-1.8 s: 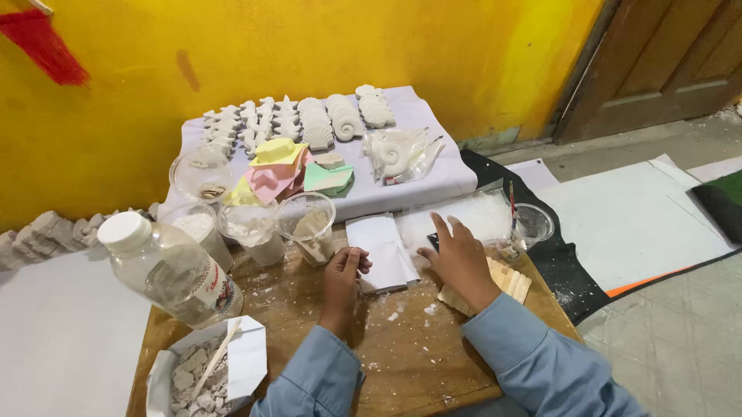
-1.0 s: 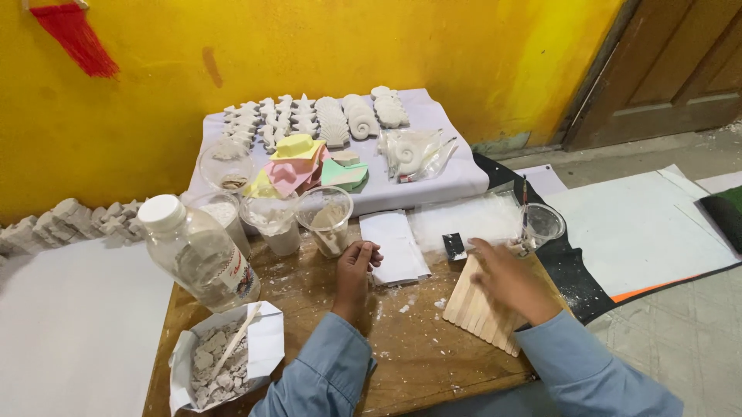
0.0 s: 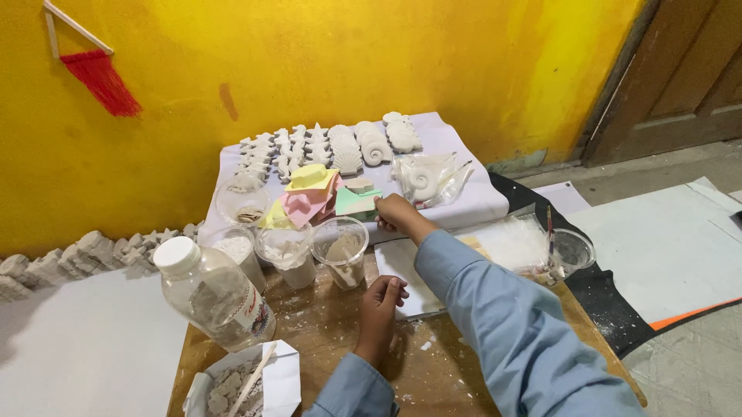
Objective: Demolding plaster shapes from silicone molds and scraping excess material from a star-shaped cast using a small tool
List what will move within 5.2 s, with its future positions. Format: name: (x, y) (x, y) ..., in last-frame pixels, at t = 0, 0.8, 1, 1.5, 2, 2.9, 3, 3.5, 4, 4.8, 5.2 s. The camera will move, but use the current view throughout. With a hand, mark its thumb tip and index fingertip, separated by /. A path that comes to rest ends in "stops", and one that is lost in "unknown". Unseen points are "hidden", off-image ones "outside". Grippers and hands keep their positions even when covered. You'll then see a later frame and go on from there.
green silicone mold: (358, 202) (359, 202) (358, 199) (368, 184) (423, 220) (402, 279) stops
dolphin-shaped plaster cast: (362, 205) (361, 206) (361, 202) (374, 190) (432, 229) (411, 285) (411, 286) (415, 284) (415, 279) stops
left hand: (396, 280)/(405, 288) (404, 282)/(413, 291) (404, 281)/(413, 290) (405, 280)/(413, 290) (394, 275)/(401, 267) (384, 276)/(402, 276) (384, 268)/(400, 279) (389, 271)/(399, 278) (422, 282)/(399, 273) (416, 280)/(399, 272) (421, 283)/(402, 274)
right hand: (375, 196)/(378, 212) (383, 202)/(378, 198) (378, 192)/(378, 192) (390, 168)/(391, 167) (456, 205)/(456, 208) (426, 276)/(435, 292) (428, 276)/(430, 292) (430, 272)/(430, 287) (425, 277)/(428, 295) (428, 278)/(432, 297) (436, 270)/(436, 290)

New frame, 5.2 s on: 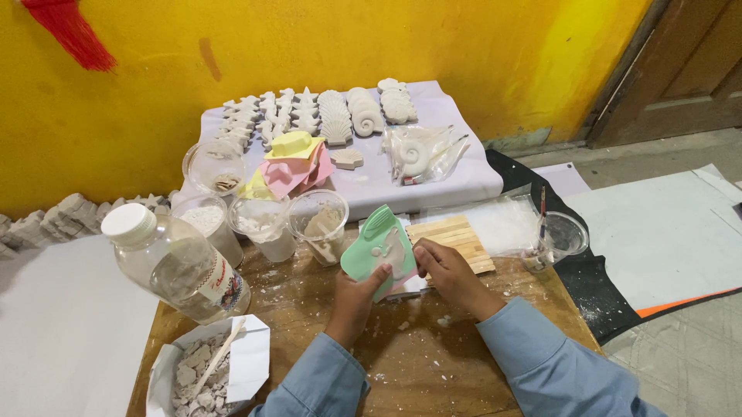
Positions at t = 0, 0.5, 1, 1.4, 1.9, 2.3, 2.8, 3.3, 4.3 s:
green silicone mold: (379, 251) (398, 265) (396, 264) (406, 247) (395, 258) (394, 258) (404, 268) (408, 272) (411, 290)
dolphin-shaped plaster cast: (393, 254) (412, 270) (409, 271) (406, 255) (386, 266) (387, 264) (392, 272) (392, 274) (397, 291)
left hand: (400, 261)/(382, 249) (416, 280)/(403, 268) (415, 281)/(399, 263) (370, 259)/(367, 235) (403, 263)/(373, 242) (403, 266)/(376, 247) (409, 277)/(391, 257) (407, 283)/(391, 251) (403, 275)/(398, 253)
right hand: (416, 247)/(416, 268) (426, 237)/(421, 243) (428, 239)/(424, 236) (427, 232)/(427, 230) (407, 260)/(407, 249) (410, 255)/(409, 246) (410, 256)/(408, 257) (406, 262)/(410, 266) (404, 259)/(400, 258)

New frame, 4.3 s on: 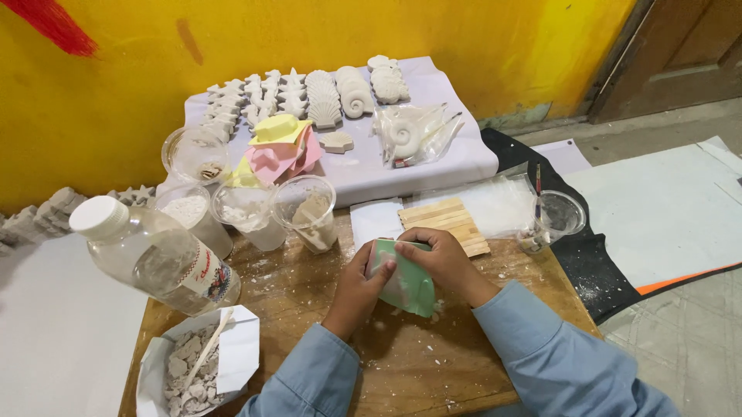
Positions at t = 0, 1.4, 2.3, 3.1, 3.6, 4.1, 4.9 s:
green silicone mold: (402, 277) (403, 267) (401, 260) (402, 262) (411, 248) (411, 246) (409, 255)
dolphin-shaped plaster cast: (388, 278) (393, 273) (394, 267) (394, 269) (402, 252) (403, 250) (402, 263)
left hand: (394, 262)/(389, 239) (366, 245)/(375, 257) (368, 248)/(372, 259) (362, 246)/(371, 261) (378, 254)/(386, 260) (377, 254)/(386, 264) (371, 254)/(373, 271)
right hand: (394, 245)/(391, 244) (400, 239)/(402, 212) (390, 262)/(396, 215) (393, 263)/(396, 222) (399, 244)/(407, 210) (402, 243)/(411, 209) (400, 256)/(405, 212)

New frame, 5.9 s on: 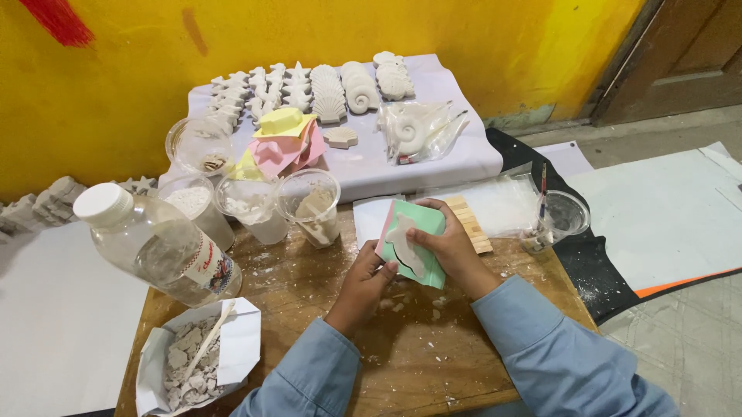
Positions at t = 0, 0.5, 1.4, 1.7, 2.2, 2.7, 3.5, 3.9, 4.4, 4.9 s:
green silicone mold: (412, 242) (396, 236) (388, 243) (389, 244) (388, 245) (387, 243) (392, 248) stops
dolphin-shaped plaster cast: (405, 243) (389, 236) (378, 242) stops
left hand: (393, 261)/(401, 257) (379, 250)/(383, 241) (382, 247)/(367, 224) (382, 247)/(365, 222) (384, 248)/(365, 222) stops
right hand: (405, 232)/(417, 202) (412, 218)/(410, 208) (398, 253)/(396, 250) (398, 253)/(395, 246) (400, 254)/(398, 246) (395, 257)/(393, 247) stops

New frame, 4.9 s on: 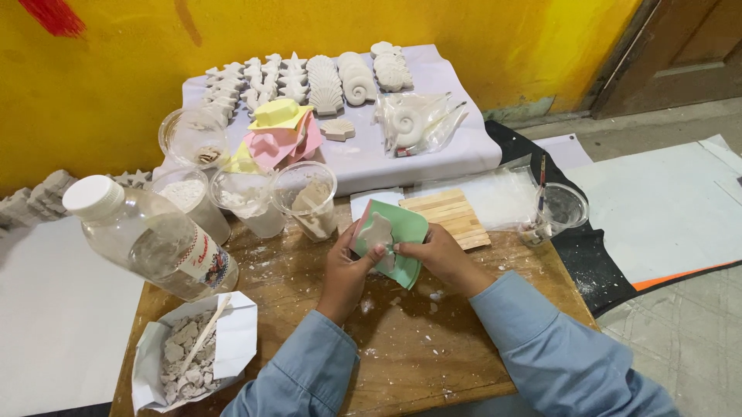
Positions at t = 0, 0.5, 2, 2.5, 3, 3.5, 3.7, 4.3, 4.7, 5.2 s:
green silicone mold: (391, 241) (390, 242) (375, 230) (404, 239) (387, 254) (383, 259) (384, 260) (383, 260) (401, 253) (398, 259)
dolphin-shaped plaster cast: (378, 237) (379, 238) (362, 231) (395, 238) (376, 248) (372, 254) (371, 254) (374, 251) (394, 244) (387, 252)
left hand: (385, 244)/(365, 217) (388, 246)/(368, 219) (370, 236)/(352, 214) (372, 242)/(371, 235) (354, 239)/(358, 250) (347, 241)/(354, 247) (348, 242)/(357, 238) (351, 243)/(357, 237) (370, 239)/(375, 244) (373, 231)/(370, 251)
right hand: (391, 250)/(390, 241) (390, 250)/(394, 241) (390, 250)/(386, 232) (414, 211)/(414, 222) (402, 227)/(407, 242) (396, 232)/(402, 247) (396, 234)/(398, 245) (393, 233)/(394, 245) (405, 224)/(405, 234) (395, 228)/(403, 238)

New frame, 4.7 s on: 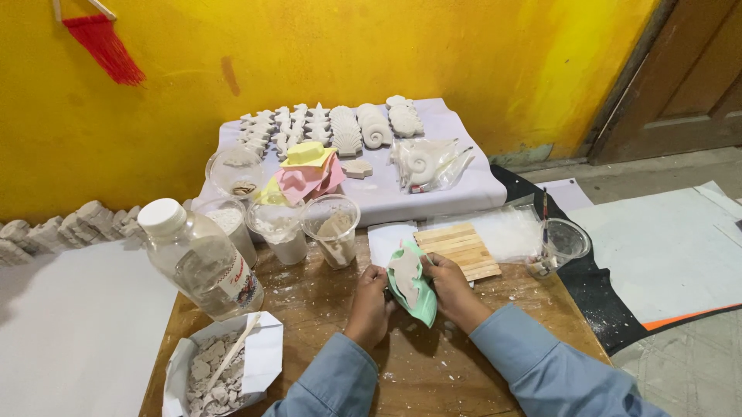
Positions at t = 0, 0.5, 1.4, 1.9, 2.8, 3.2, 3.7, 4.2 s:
green silicone mold: (413, 283) (412, 286) (400, 259) (400, 255) (396, 255) (394, 253) (393, 254) (398, 260)
dolphin-shaped plaster cast: (407, 275) (401, 279) (399, 269) stops
left hand: (384, 269)/(388, 274) (390, 259)/(386, 279) (389, 257)/(381, 253) (388, 258)/(384, 251) (388, 264)/(382, 254) (381, 259)/(377, 252) (377, 258)/(377, 253) (384, 259)/(384, 255)

